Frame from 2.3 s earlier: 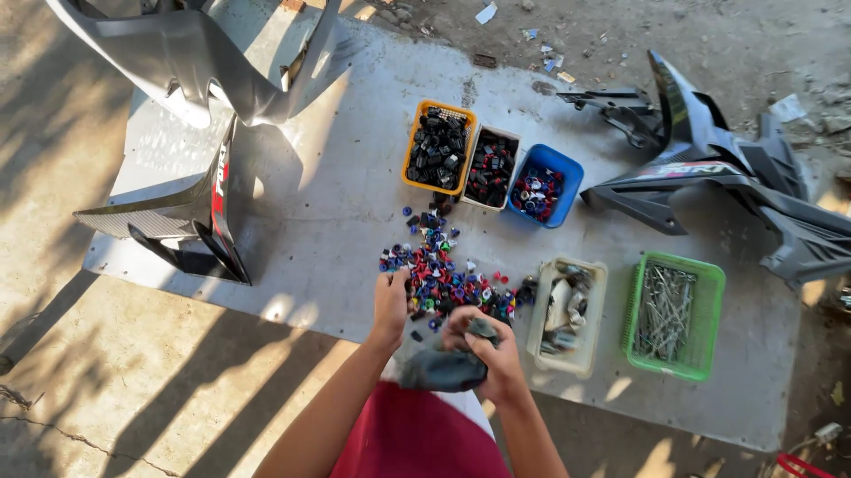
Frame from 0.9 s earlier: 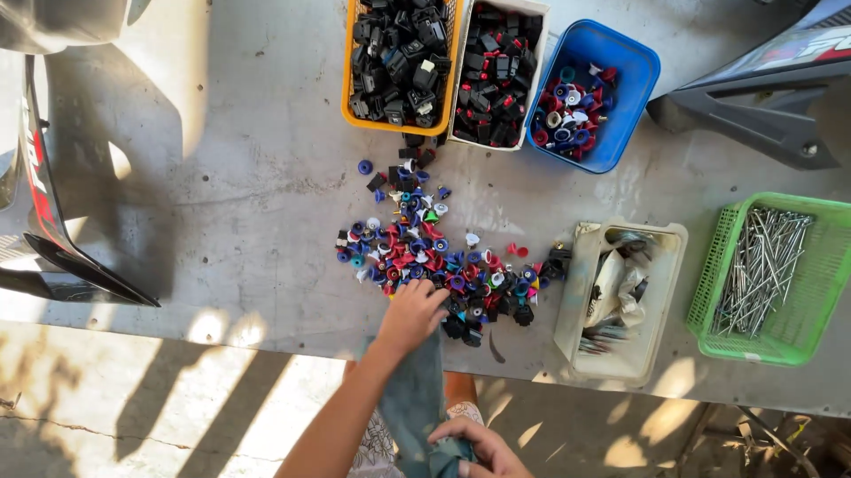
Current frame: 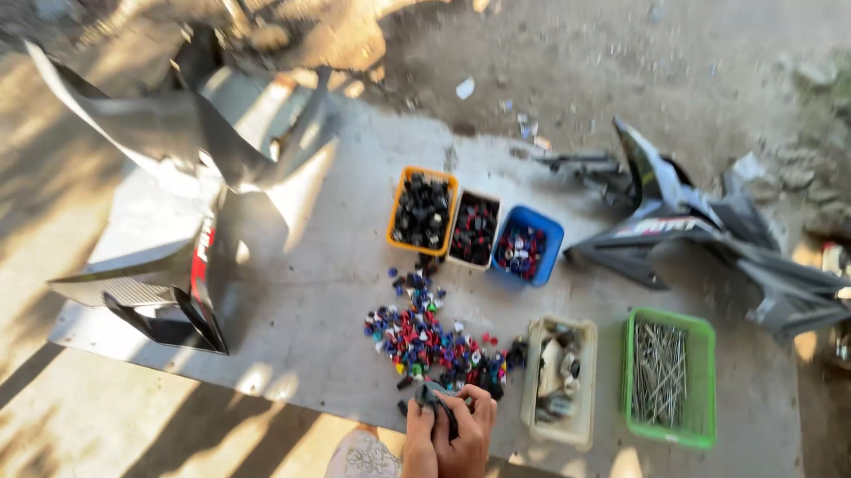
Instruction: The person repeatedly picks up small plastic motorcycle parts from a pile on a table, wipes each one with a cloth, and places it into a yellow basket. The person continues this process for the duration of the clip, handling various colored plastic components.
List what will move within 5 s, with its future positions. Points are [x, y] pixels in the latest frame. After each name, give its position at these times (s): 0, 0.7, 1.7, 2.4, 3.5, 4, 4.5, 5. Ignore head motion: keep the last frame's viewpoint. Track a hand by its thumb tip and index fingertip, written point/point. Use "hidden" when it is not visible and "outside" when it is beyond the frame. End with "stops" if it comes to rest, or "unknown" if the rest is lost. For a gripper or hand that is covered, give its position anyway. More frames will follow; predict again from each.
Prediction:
grey-green cloth: [436, 402] [470, 366] [464, 393] [479, 377] [492, 366] [459, 398] [481, 395] [457, 391]
left hand: [427, 410]/[438, 398] [486, 363]/[475, 347] [423, 344]/[473, 336] [451, 338]/[469, 360] [468, 352]/[483, 363] [434, 345]/[448, 372] [438, 316]/[451, 356] [426, 319]/[456, 347]
right hand: [437, 414]/[435, 400] [466, 384]/[466, 369] [454, 396]/[453, 386] [483, 369]/[472, 384] [495, 363]/[490, 368] [453, 385]/[448, 397] [494, 384]/[487, 388] [473, 367]/[467, 383]

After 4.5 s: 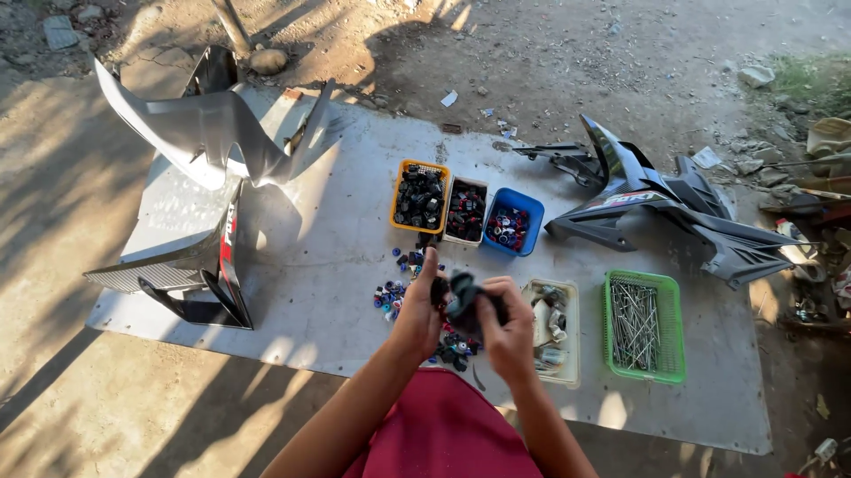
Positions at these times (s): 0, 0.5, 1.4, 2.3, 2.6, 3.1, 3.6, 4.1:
grey-green cloth: [467, 303] [449, 302] [473, 303] [490, 308] [465, 315] [492, 317] [478, 311] [471, 318]
black plastic block: [440, 289] [442, 293] [446, 298] [456, 301] [455, 298] [452, 291] [456, 306] [456, 291]
left hand: [431, 252]/[443, 284] [422, 267]/[447, 286] [414, 264]/[452, 287] [432, 261]/[456, 290] [438, 267]/[457, 295] [435, 255]/[465, 293] [433, 261]/[463, 296] [443, 281]/[453, 260]
right hand: [476, 294]/[470, 296] [459, 283]/[456, 295] [484, 287]/[478, 284] [505, 285]/[497, 290] [459, 308]/[456, 304] [518, 287]/[515, 293] [485, 285]/[483, 285] [456, 304]/[448, 305]

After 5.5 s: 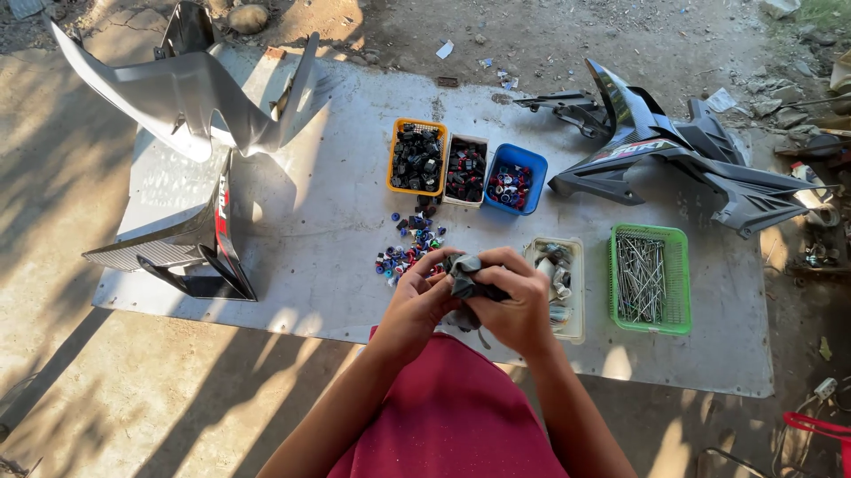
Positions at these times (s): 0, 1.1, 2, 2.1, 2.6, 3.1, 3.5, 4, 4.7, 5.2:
grey-green cloth: [467, 281] [502, 259] [447, 245] [453, 266] [448, 280] [441, 352] [452, 378] [457, 320] [468, 258] [469, 261]
black plastic block: [448, 266] [447, 246] [430, 235] [415, 235] [421, 156] hidden hidden hidden hidden hidden
small black switch: hidden hidden hidden [414, 346] [414, 346] [412, 346] [411, 346] [444, 358] [447, 254] [465, 234]
left hand: [453, 277]/[461, 251] [441, 258]/[449, 220] [431, 246]/[439, 222] [409, 242]/[415, 222] [419, 166]/[418, 150] [431, 266]/[429, 265] [416, 333]/[406, 316] [443, 325]/[448, 313] [444, 254]/[452, 241] [478, 236]/[470, 222]
right hand: [460, 278]/[470, 284] [505, 258]/[517, 234] [457, 245]/[454, 239] [464, 254]/[462, 250] [465, 295]/[463, 291] [467, 384]/[467, 394] [449, 410]/[438, 406] [453, 324]/[453, 313] [461, 255]/[462, 247] [483, 232]/[476, 226]

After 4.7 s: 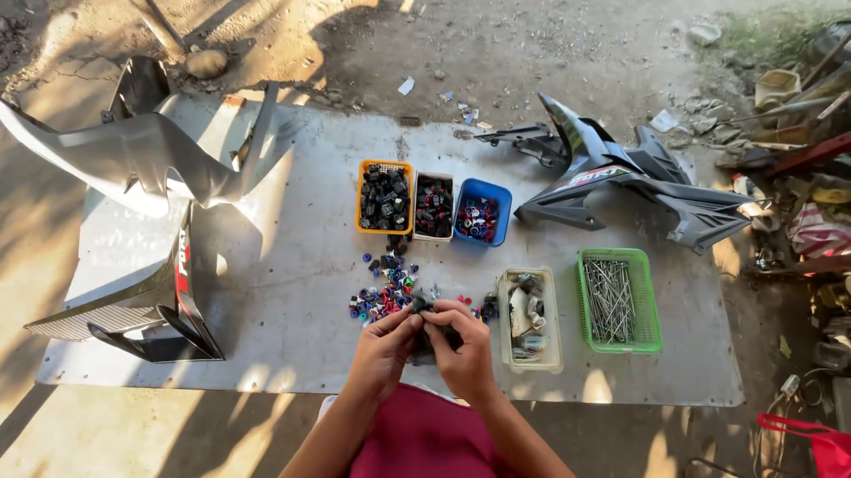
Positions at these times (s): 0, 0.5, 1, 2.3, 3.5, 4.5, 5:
grey-green cloth: [432, 332] [432, 338] [448, 313] [445, 326] [443, 339] [440, 335] [453, 354]
small black switch: [418, 312] [432, 295] [433, 308] [432, 302] [427, 309] [397, 289] [438, 210]
left hand: [411, 323]/[419, 307] [440, 310]/[432, 293] [430, 320]/[441, 302] [430, 313]/[437, 297] [423, 346]/[434, 295] [419, 270]/[413, 263] [439, 208]/[442, 198]
right hand: [425, 329]/[425, 322] [443, 307]/[436, 303] [446, 309]/[443, 297] [441, 321]/[439, 315] [442, 334]/[435, 329] [456, 325]/[453, 336] [477, 366]/[488, 372]

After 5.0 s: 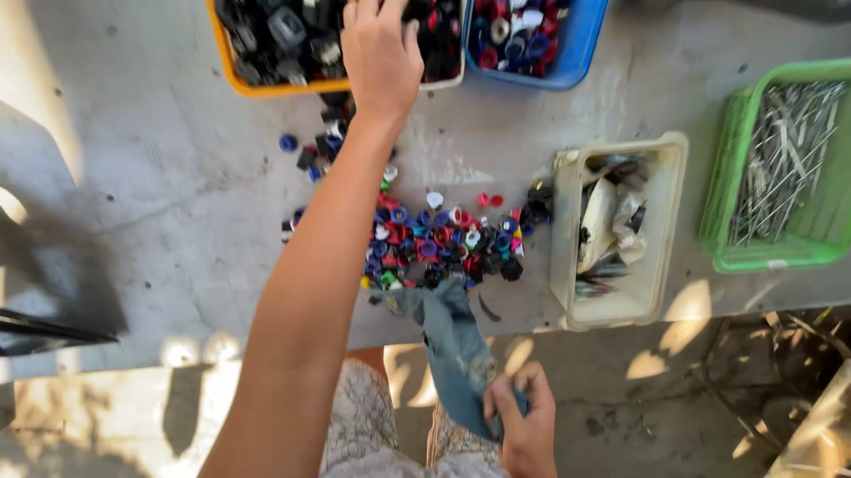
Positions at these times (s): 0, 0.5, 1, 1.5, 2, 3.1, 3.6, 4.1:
grey-green cloth: [456, 356] [443, 385] [480, 377] outside outside outside hidden hidden
black switch with red button: hidden hidden [429, 310] outside outside outside outside hidden
left hand: [411, 30]/outside [447, 272]/[445, 251] [444, 317]/[430, 300] outside outside outside outside unknown
right hand: [499, 386]/[517, 395] [476, 446]/[470, 400] [502, 419]/[510, 397] outside outside unknown

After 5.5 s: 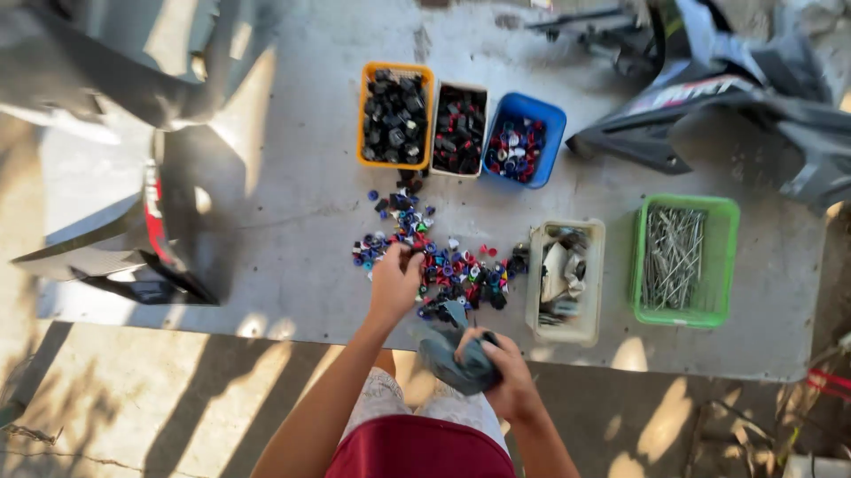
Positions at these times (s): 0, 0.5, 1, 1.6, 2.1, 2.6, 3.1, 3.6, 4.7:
grey-green cloth: [459, 356] [470, 336] [477, 334] [518, 308] [464, 421] [450, 427] [451, 408] [437, 396] [466, 327]
black switch with red button: [407, 255] [455, 146] hidden hidden hidden hidden hidden hidden hidden
round black plastic part: [520, 252] [520, 252] [517, 228] [470, 317] [441, 401] [426, 413] [398, 430] hidden hidden
left hand: [417, 249]/[412, 252] [464, 152]/[456, 144] [513, 229]/[517, 224] [470, 322]/[480, 316] [427, 355]/[456, 348] [413, 357]/[444, 371] [437, 379]/[413, 346] [396, 316]/[402, 317] [469, 228]/[466, 223]
right hand: [483, 340]/[471, 341] [492, 350]/[485, 343] [499, 340]/[489, 333] [468, 355]/[468, 345] [454, 415]/[454, 413] [440, 407]/[433, 422] [448, 351]/[447, 356] [427, 383]/[415, 377] [490, 329]/[495, 320]

